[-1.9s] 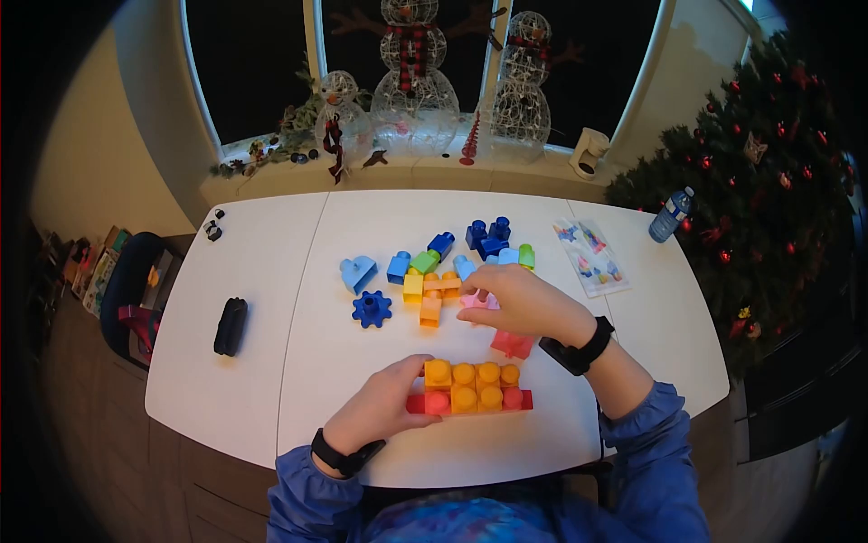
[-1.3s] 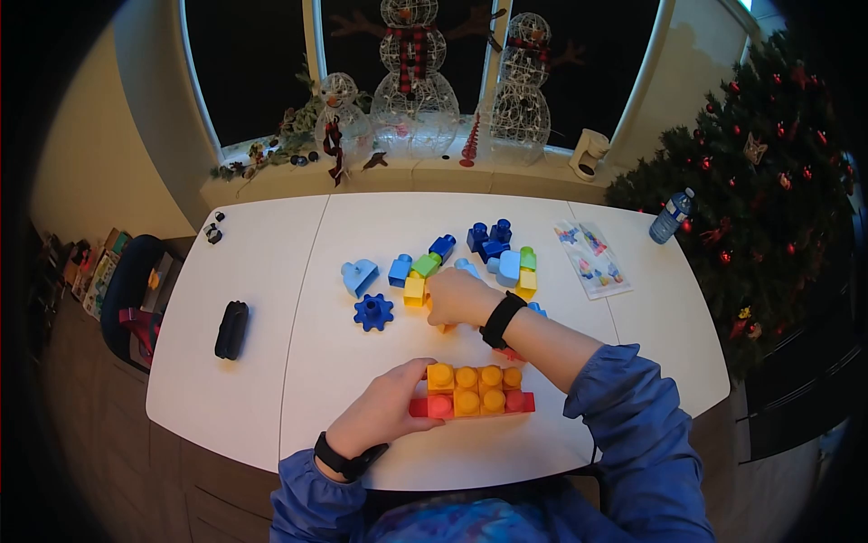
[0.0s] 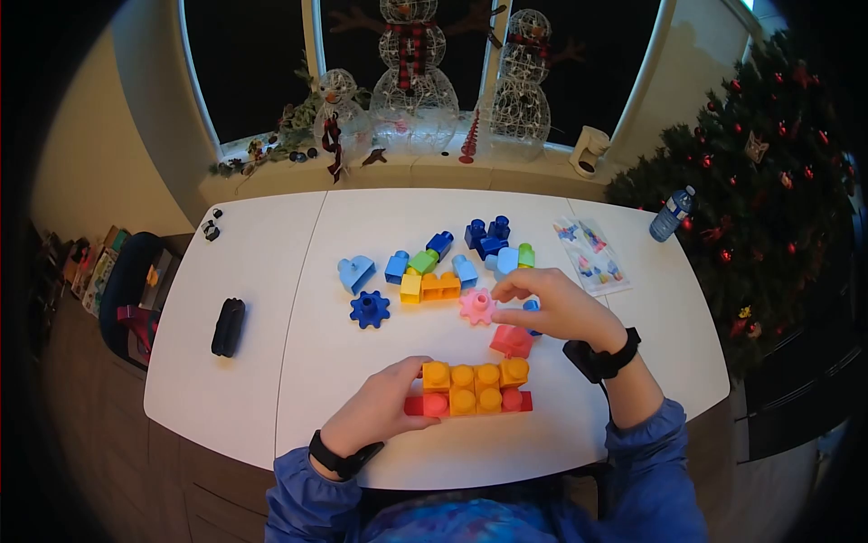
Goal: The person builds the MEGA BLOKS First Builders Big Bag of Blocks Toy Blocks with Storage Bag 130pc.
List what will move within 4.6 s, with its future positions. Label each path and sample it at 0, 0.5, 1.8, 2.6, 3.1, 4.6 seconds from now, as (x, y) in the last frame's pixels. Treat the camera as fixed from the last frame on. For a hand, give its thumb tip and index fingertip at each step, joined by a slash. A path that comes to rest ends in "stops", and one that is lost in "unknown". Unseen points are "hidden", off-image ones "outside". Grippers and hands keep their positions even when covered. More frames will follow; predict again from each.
orange two-stud block: (441, 286) (440, 287) (477, 368) (477, 371) (473, 362) (473, 362)
light blue block with axle peg: (357, 273) (357, 273) (357, 273) (357, 273) (356, 271) (452, 390)
left hand: (437, 420)/(433, 364) (437, 421)/(434, 365) (439, 419)/(433, 367) (440, 416)/(432, 362) (356, 276)/(334, 253) (441, 418)/(456, 383)
right hand: (497, 321)/(496, 303) (445, 293)/(437, 277) (493, 383)/(480, 355) (505, 391)/(490, 358) (513, 372)/(507, 347) (511, 372)/(505, 348)

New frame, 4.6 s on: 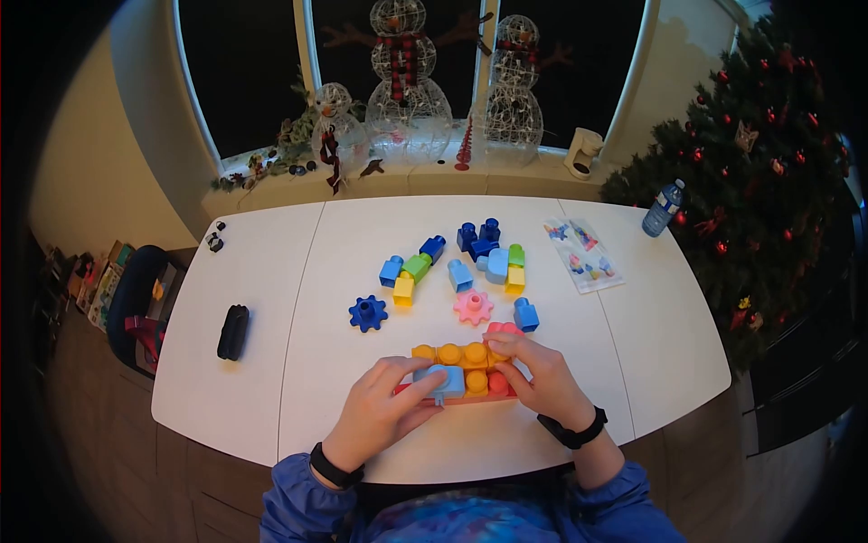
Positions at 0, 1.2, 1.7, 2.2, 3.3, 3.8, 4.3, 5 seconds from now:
coral red block with axle peg: (503, 331) (503, 329) (488, 384) stops
yellow single-stud block: (403, 289) (403, 289) (403, 289) (403, 289) (406, 283) (407, 305) (420, 350) (419, 349)
left hand: (432, 409)/(443, 374) (433, 412)/(439, 375) (422, 405)/(438, 374) (421, 403)/(438, 374) (413, 289)/(392, 280) (399, 324)/(399, 281) (409, 369)/(410, 343) (436, 400)/(420, 331)
right hand: (499, 365)/(491, 341) (508, 337)/(507, 317) (506, 394)/(505, 375) (492, 391)/(488, 368) (496, 389)/(499, 370) (495, 390)/(499, 369) (494, 389)/(497, 370) (476, 237)/(465, 226)

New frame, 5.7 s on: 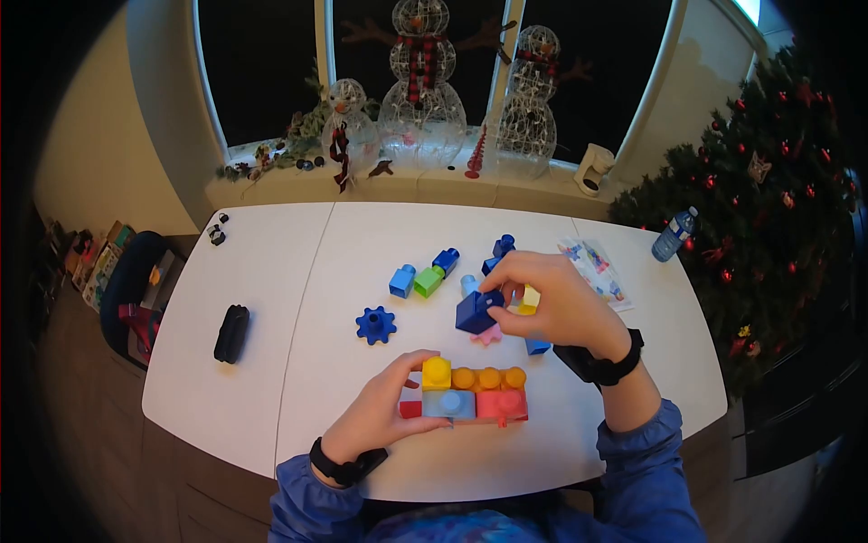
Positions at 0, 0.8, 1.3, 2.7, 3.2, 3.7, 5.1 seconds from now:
dark blue single-stud block: (477, 311) (466, 373) stops
dark blue single-stud block: (505, 246) (503, 245) (502, 244) (495, 373) stops
yellow single-stud block: (528, 299) (528, 299) (528, 299) (528, 299) (546, 299) (527, 369) (526, 374)
right hand: (495, 314)/(486, 291) (487, 284)/(486, 266) (509, 243)/(503, 235) (529, 298)/(539, 278) (539, 315)/(548, 284) (528, 385)/(523, 348) (523, 381)/(519, 354)

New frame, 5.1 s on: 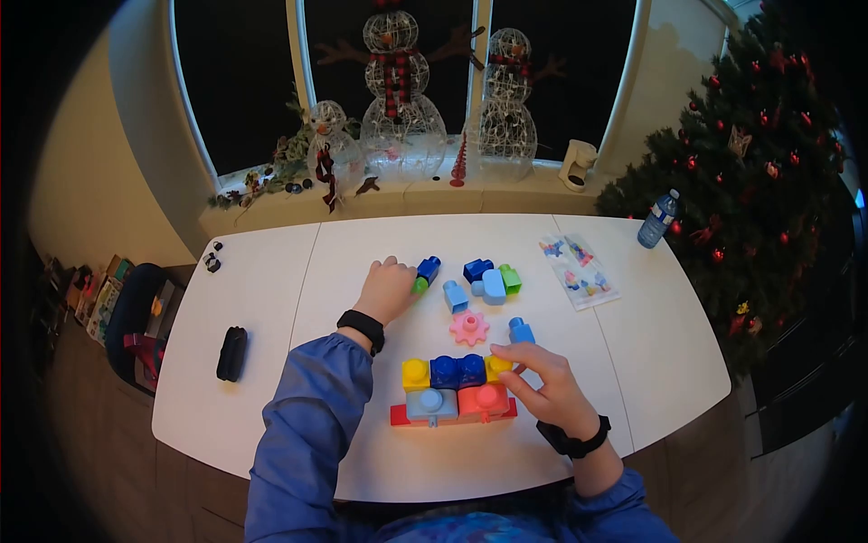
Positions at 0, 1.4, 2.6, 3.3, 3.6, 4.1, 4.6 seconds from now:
green single-stud block: (419, 285) (414, 363) stops
dark blue single-stud block: (477, 270) (477, 270) (449, 355) stops
dark blue single-stud block: (429, 269) (429, 269) (429, 269) (424, 274) (427, 275) (466, 285) (475, 356)
left hand: (415, 296)/(408, 280) (437, 420)/(410, 339) (436, 416)/(413, 347) stops
right hand: (501, 376)/(493, 350) (495, 282)/(488, 269) (454, 379)/(437, 338) (433, 286)/(419, 269) (440, 275)/(427, 268) (476, 301)/(473, 271) (480, 376)/(475, 340)

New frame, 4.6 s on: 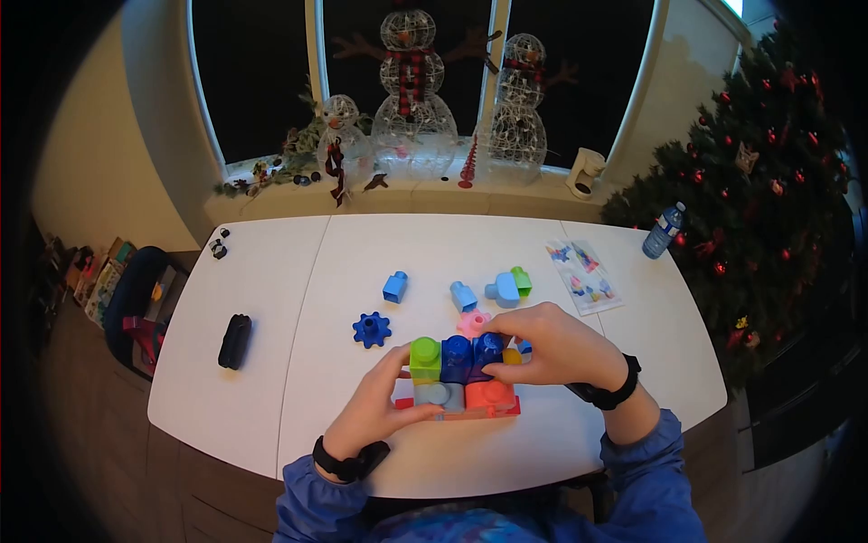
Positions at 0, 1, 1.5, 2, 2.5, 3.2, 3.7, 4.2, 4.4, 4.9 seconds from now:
green single-stud block: (521, 281) (518, 276) (531, 266) (518, 353) stops
medium blue single-stud block: (395, 286) (395, 286) (395, 286) (395, 286) (395, 286) (395, 286) (403, 286) (465, 335) stops
medium blue single-stud block: (525, 348) (525, 348) (525, 348) (525, 348) (525, 348) (527, 328) stops
left hand: (442, 412)/(425, 347) (442, 411)/(426, 348) (442, 410)/(426, 347) (442, 410)/(425, 346) (441, 410)/(425, 346) (411, 315)/(398, 281) (401, 293)/(391, 283) (444, 361)/(442, 323) (443, 367)/(438, 331) (461, 376)/(449, 331)
right hand: (491, 373)/(487, 337) (513, 277)/(515, 266) (529, 278)/(529, 247) (516, 373)/(519, 334) (514, 372)/(518, 334) (526, 339)/(525, 319) (524, 350)/(523, 338) (522, 354)/(523, 342) (522, 355)/(523, 342) (524, 338)/(532, 314)

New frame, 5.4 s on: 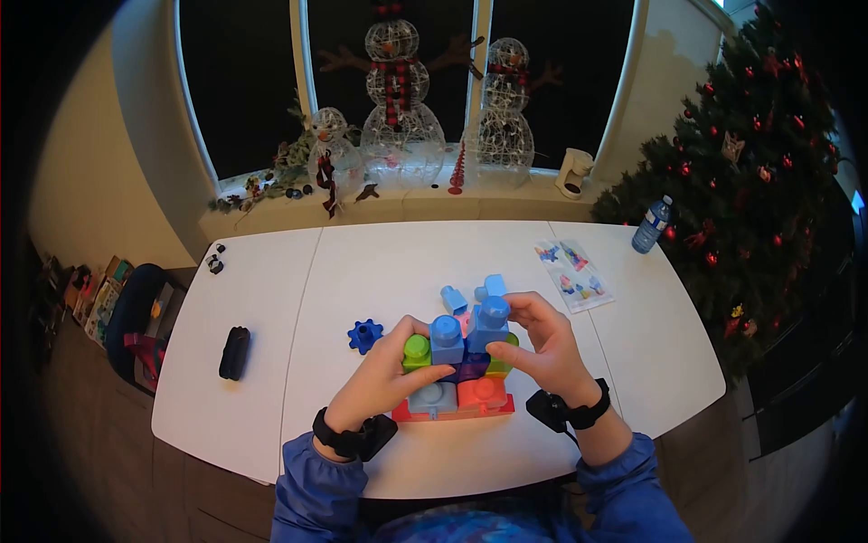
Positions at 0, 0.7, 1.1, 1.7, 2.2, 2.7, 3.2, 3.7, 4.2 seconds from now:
medium blue single-stud block: (488, 324) (476, 338) stops
light blue rounded block: (492, 286) (492, 286) (492, 286) (490, 292) (487, 281) (462, 314) (463, 321) (471, 323) (471, 323)
left hand: (449, 373)/(432, 342) (448, 373)/(433, 338) (445, 383)/(426, 326) (449, 401)/(424, 344) stops
right hand: (489, 347)/(493, 302) (488, 371)/(485, 319) (498, 359)/(485, 300) (489, 312)/(484, 280) (473, 289)/(460, 256) (441, 339)/(429, 301) (456, 329)/(421, 284) (453, 321)/(436, 296) (455, 329)/(442, 302)

